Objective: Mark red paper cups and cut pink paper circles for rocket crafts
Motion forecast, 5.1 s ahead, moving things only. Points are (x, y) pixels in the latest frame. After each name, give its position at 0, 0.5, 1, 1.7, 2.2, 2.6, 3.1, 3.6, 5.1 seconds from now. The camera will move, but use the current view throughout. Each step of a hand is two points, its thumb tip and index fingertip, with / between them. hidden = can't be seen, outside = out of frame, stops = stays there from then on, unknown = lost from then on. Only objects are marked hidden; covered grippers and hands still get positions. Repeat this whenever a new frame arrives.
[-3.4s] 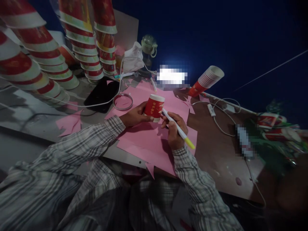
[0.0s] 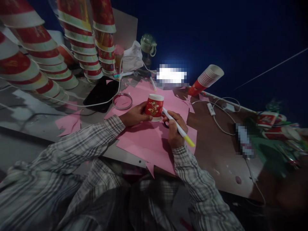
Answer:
red paper cup: (154, 107) (154, 106) (155, 107) (155, 107) (155, 108) (155, 107) (154, 106) (152, 102) (154, 115)
white marker with yellow cap: (179, 128) (180, 130) (180, 129) (180, 129) (180, 128) (180, 127) (179, 127) (158, 133) hidden
left hand: (153, 119)/(156, 106) (153, 119)/(155, 107) (153, 118)/(156, 106) (153, 119)/(156, 107) (153, 120)/(156, 106) (154, 119)/(157, 106) (153, 118)/(155, 105) (154, 111)/(153, 105) (155, 126)/(158, 106)
right hand: (171, 120)/(167, 112) (171, 122)/(165, 116) (170, 122)/(166, 114) (171, 121)/(167, 114) (171, 121)/(167, 112) (172, 120)/(169, 111) (172, 119)/(170, 111) (148, 131)/(147, 120) unknown

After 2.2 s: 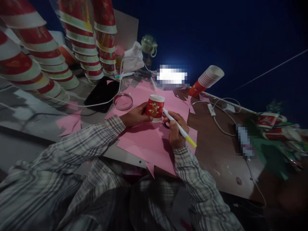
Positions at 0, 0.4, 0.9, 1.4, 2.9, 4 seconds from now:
red paper cup: (155, 108) (155, 107) (155, 106) (153, 102) (154, 115) (153, 116)
white marker with yellow cap: (180, 128) (180, 127) (179, 127) (159, 133) hidden (184, 117)
left hand: (154, 120)/(157, 106) (154, 119)/(157, 106) (154, 118)/(155, 105) (154, 111)/(154, 105) (155, 126)/(159, 106) (155, 126)/(158, 110)
right hand: (172, 121)/(167, 113) (173, 120)/(169, 111) (173, 119)/(171, 111) (149, 131)/(148, 120) unknown

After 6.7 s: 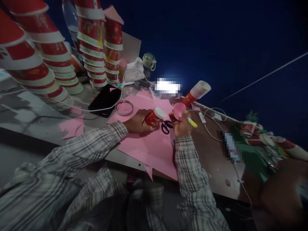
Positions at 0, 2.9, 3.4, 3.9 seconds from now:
red paper cup: (154, 118) (148, 107) stops
pink paper circle: (180, 111) hidden (171, 117) (172, 119)
left hand: (155, 128)/(155, 114) (159, 120)/(161, 122) stops

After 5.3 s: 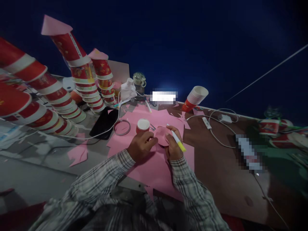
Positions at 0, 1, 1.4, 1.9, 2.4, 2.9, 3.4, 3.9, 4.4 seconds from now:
white marker with yellow cap: hidden (175, 137) (161, 137) (149, 133) stops
pink paper circle: (163, 135) (161, 167) (157, 185) (154, 181) (154, 181) (152, 182) (153, 176) (154, 171) (153, 174)
white marker with teal cap: (123, 103) (123, 103) (123, 103) (123, 103) (123, 103) (123, 103) (123, 103) (123, 108) (146, 104)
left hand: (153, 141)/(157, 141) (161, 167)/(170, 162) (158, 189)/(170, 187) (157, 184)/(169, 184) (157, 185)/(166, 186) (150, 195)/(164, 188) unknown

